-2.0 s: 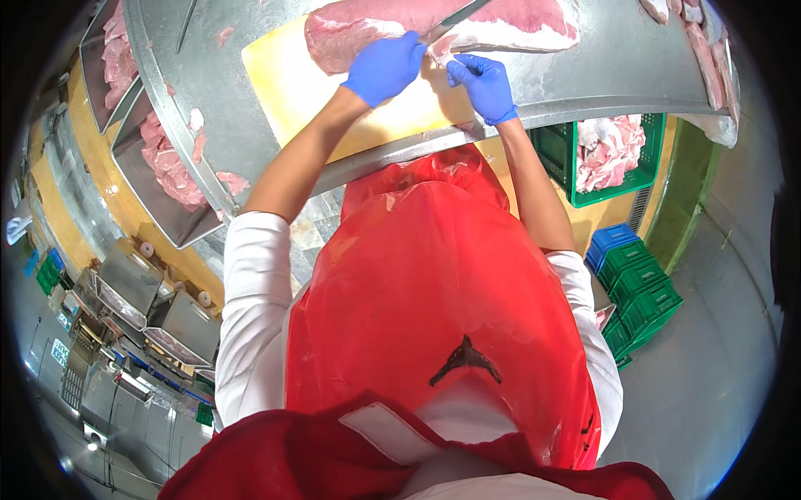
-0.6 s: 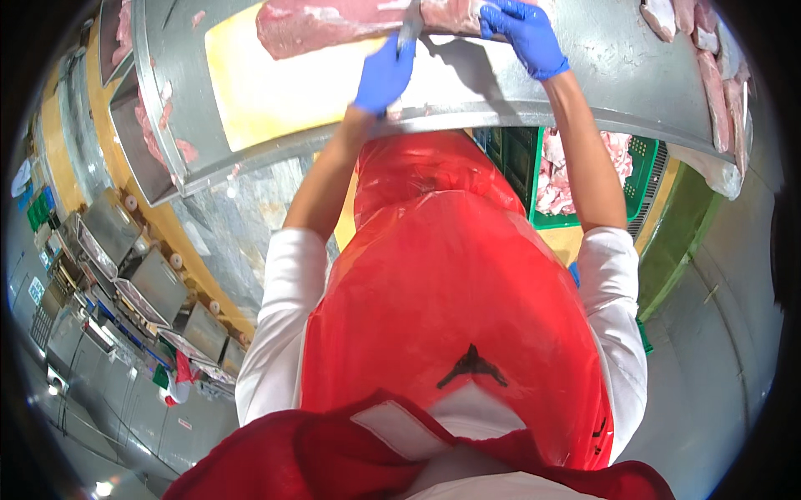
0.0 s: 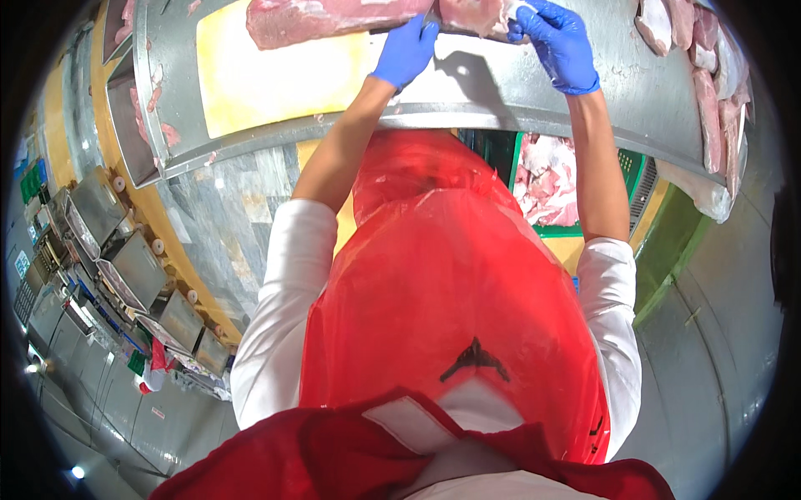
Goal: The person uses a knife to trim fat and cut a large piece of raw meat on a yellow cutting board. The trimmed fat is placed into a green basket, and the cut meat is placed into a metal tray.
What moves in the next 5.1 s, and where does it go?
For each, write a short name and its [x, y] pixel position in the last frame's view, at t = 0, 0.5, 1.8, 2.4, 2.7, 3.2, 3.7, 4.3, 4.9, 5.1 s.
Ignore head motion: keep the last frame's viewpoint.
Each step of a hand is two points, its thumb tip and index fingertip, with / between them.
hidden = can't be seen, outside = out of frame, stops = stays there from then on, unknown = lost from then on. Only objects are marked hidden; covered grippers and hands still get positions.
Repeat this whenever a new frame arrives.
large knife with black handle: [431, 15] [469, 20] [519, 42] [559, 56] [574, 66] [520, 72] [524, 16] [515, 42] [537, 33] [540, 27]
long strip of fatty meat: [486, 15] [535, 12] [599, 18] [652, 31] [679, 64] [691, 237] hidden hidden hidden hidden
small scrap of fat: hidden hidden hidden hidden hidden hidden hidden [544, 29] [550, 19] [558, 16]
left hand: [431, 37]/[426, 38] [464, 32]/[458, 30] [513, 62]/[502, 65] [561, 71]/[552, 65] [574, 86]/[569, 84] [510, 92]/[501, 91] [515, 30]/[506, 31] [516, 48]/[504, 53] [536, 47]/[523, 46] [537, 44]/[523, 42]
right hand: [517, 20]/[505, 18] [582, 15]/outside [670, 2]/[657, 2] unknown

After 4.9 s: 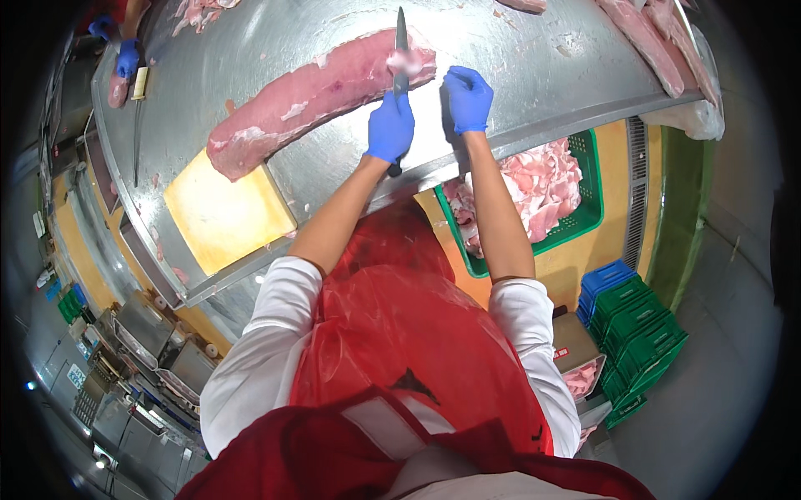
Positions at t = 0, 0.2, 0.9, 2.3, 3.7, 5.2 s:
large knife with black handle: [400, 82] [398, 75] [382, 106] [327, 171] [205, 208] [270, 210]
large raw pork loin: [319, 91] [319, 91] [319, 91] [319, 91] [252, 206] [228, 283]
small scrap of fat: [403, 61] [398, 59] [426, 61] [550, 178] hidden hidden
left hand: [403, 99]/[398, 102] [401, 97]/[394, 99] [382, 122]/[385, 130] [334, 195]/[334, 200] [221, 215]/[223, 219] [279, 222]/[275, 223]
right hand: [445, 79]/[452, 70] [398, 68]/[411, 54] [418, 68]/[419, 64] [546, 168]/[552, 164] [279, 194]/[270, 185] [295, 185]/[301, 194]

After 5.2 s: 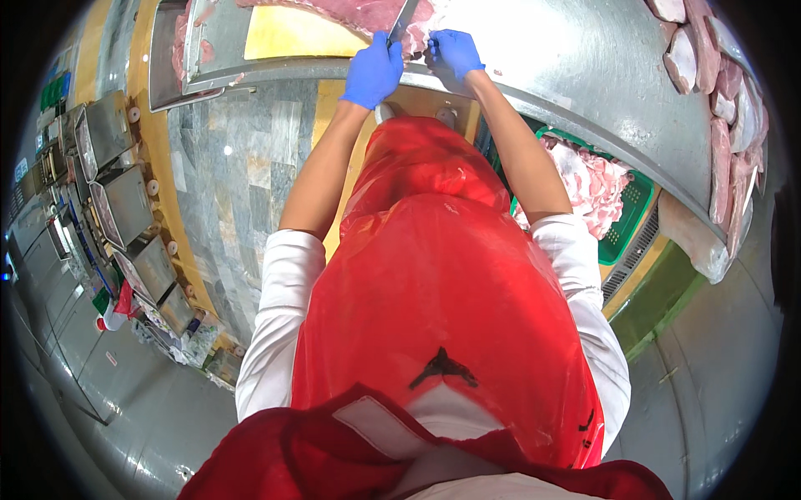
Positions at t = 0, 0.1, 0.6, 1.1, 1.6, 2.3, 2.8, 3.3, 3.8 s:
large knife with black handle: [397, 30] [398, 27] [387, 69] [390, 66] [402, 44] [407, 50] [429, 60] [429, 22] [431, 75]
small fatty meat trimming: [419, 35] [419, 35] [421, 38] [423, 36] [425, 38] [431, 35] [447, 30] [435, 7] outside
left hand: [398, 45]/[386, 46] [399, 43]/[387, 44] [386, 101]/[381, 104] [396, 87]/[391, 92] [407, 62]/[396, 64] [411, 70]/[402, 71] [434, 82]/[422, 83] [438, 49]/[429, 52] [434, 101]/[421, 100]
right hand: [430, 34]/[427, 45] [435, 36]/[433, 47] [415, 49]/[425, 22] [420, 39]/[426, 28] [419, 45]/[420, 30] [439, 31]/[437, 33] [456, 23]/[450, 26] [447, 3]/[442, 5] [612, 1]/outside

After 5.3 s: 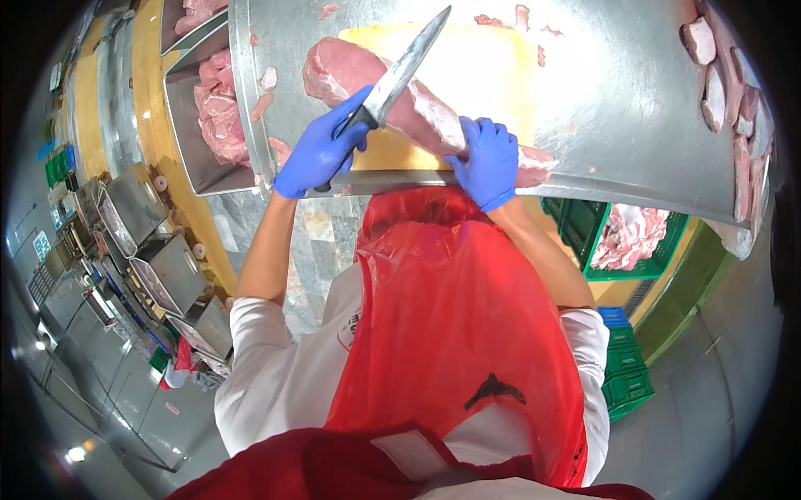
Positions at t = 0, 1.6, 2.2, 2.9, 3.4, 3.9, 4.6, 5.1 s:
large knife with black handle: [382, 100] [384, 120] [395, 128] [360, 97] [382, 85] [437, 71] [483, 118] [506, 121]
large raw pork loin: [419, 112] [423, 115] [431, 115] [440, 100] stops
tapered pink meat strip: hidden hidden [443, 108] [457, 54] [458, 59] [460, 59] [481, 62] [508, 73]
left hand: [365, 126]/[369, 90] [362, 139]/[374, 110] [376, 144]/[390, 113] [350, 117]/[352, 93] [368, 93]/[377, 78] [440, 63]/[428, 64] [502, 120]/[470, 107] [526, 134]/[489, 112]
right hand: [453, 159]/[463, 120] [454, 153]/[466, 121] [454, 151]/[477, 123] [447, 62]/[458, 64] [456, 58]/[459, 64] [455, 58]/[463, 69] [483, 52]/[482, 59] [518, 68]/[520, 75]

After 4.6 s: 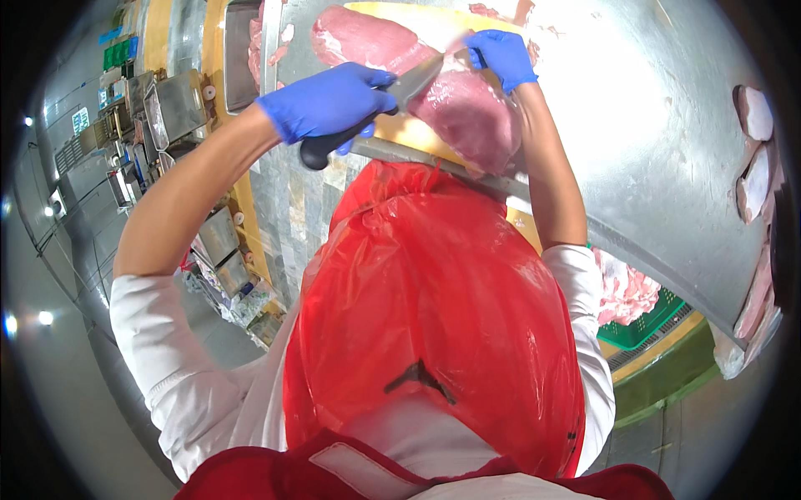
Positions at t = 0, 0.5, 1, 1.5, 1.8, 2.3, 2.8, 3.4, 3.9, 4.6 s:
large knife with black handle: [396, 95] [415, 99] [426, 120] [444, 139] [452, 155] [321, 81] [357, 19] [351, 100] [383, 66] [297, 136]
large raw pork loin: [428, 82] [428, 82] [428, 82] [428, 82] [428, 82] [428, 82] [408, 69] [383, 85] stops
tapered pink meat strip: [461, 47] [476, 61] [508, 83] [583, 153] [684, 269] hidden hidden hidden hidden hidden
left hand: [400, 97]/[399, 84] [418, 113]/[412, 91] [428, 124]/[426, 102] [448, 153]/[450, 138] [442, 170]/[457, 132] [341, 104]/[336, 106] [375, 36]/[368, 42] [335, 116]/[334, 109] [361, 76]/[358, 67] [292, 154]/[300, 163]
right hand: [462, 38]/[462, 45] [487, 57]/[491, 65] [523, 76]/[519, 81] [614, 162]/[611, 151] [679, 304]/[685, 292] [580, 201]/[611, 190] [425, 154]/[468, 135] [405, 151]/[428, 146] [431, 176]/[447, 167] [395, 86]/[411, 74]

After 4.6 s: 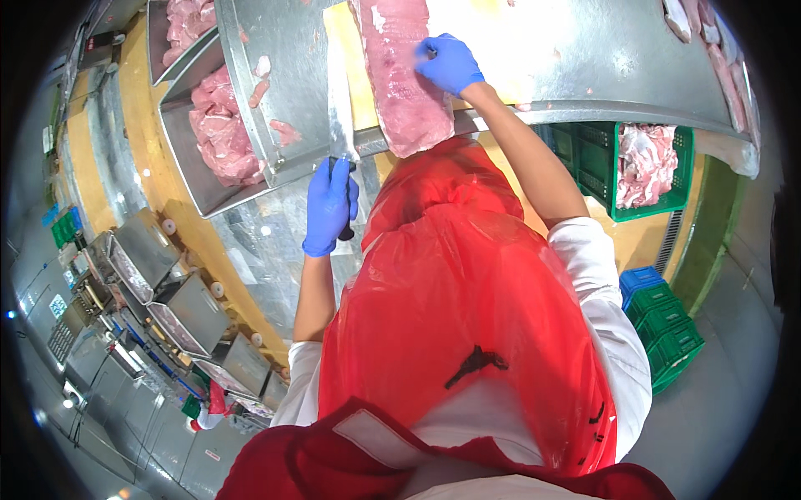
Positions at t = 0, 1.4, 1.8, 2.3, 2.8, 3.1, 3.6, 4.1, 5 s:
large knife with black handle: [342, 137] [434, 196] [424, 143] [433, 106] [402, 231] [372, 245] [420, 136] [376, 146] [315, 225]
thin sliver of fatty meat: hidden hidden [445, 103] [445, 103] [433, 119] [427, 122] [480, 61] [668, 176] hidden
left hand: [344, 159]/[354, 171] [434, 218]/[419, 218] [434, 179]/[422, 174] [441, 131]/[425, 132] [407, 257]/[397, 252] [392, 265]/[387, 264] [423, 169]/[419, 170] [392, 172]/[388, 172] [310, 246]/[303, 239]
right hand: [414, 63]/[420, 50] [478, 50]/[479, 60] [666, 173]/[672, 174] [482, 126]/[473, 114] [435, 134]/[437, 114] [420, 119]/[427, 119] [470, 46]/[462, 51] [664, 167]/[673, 170] [438, 138]/[435, 131]

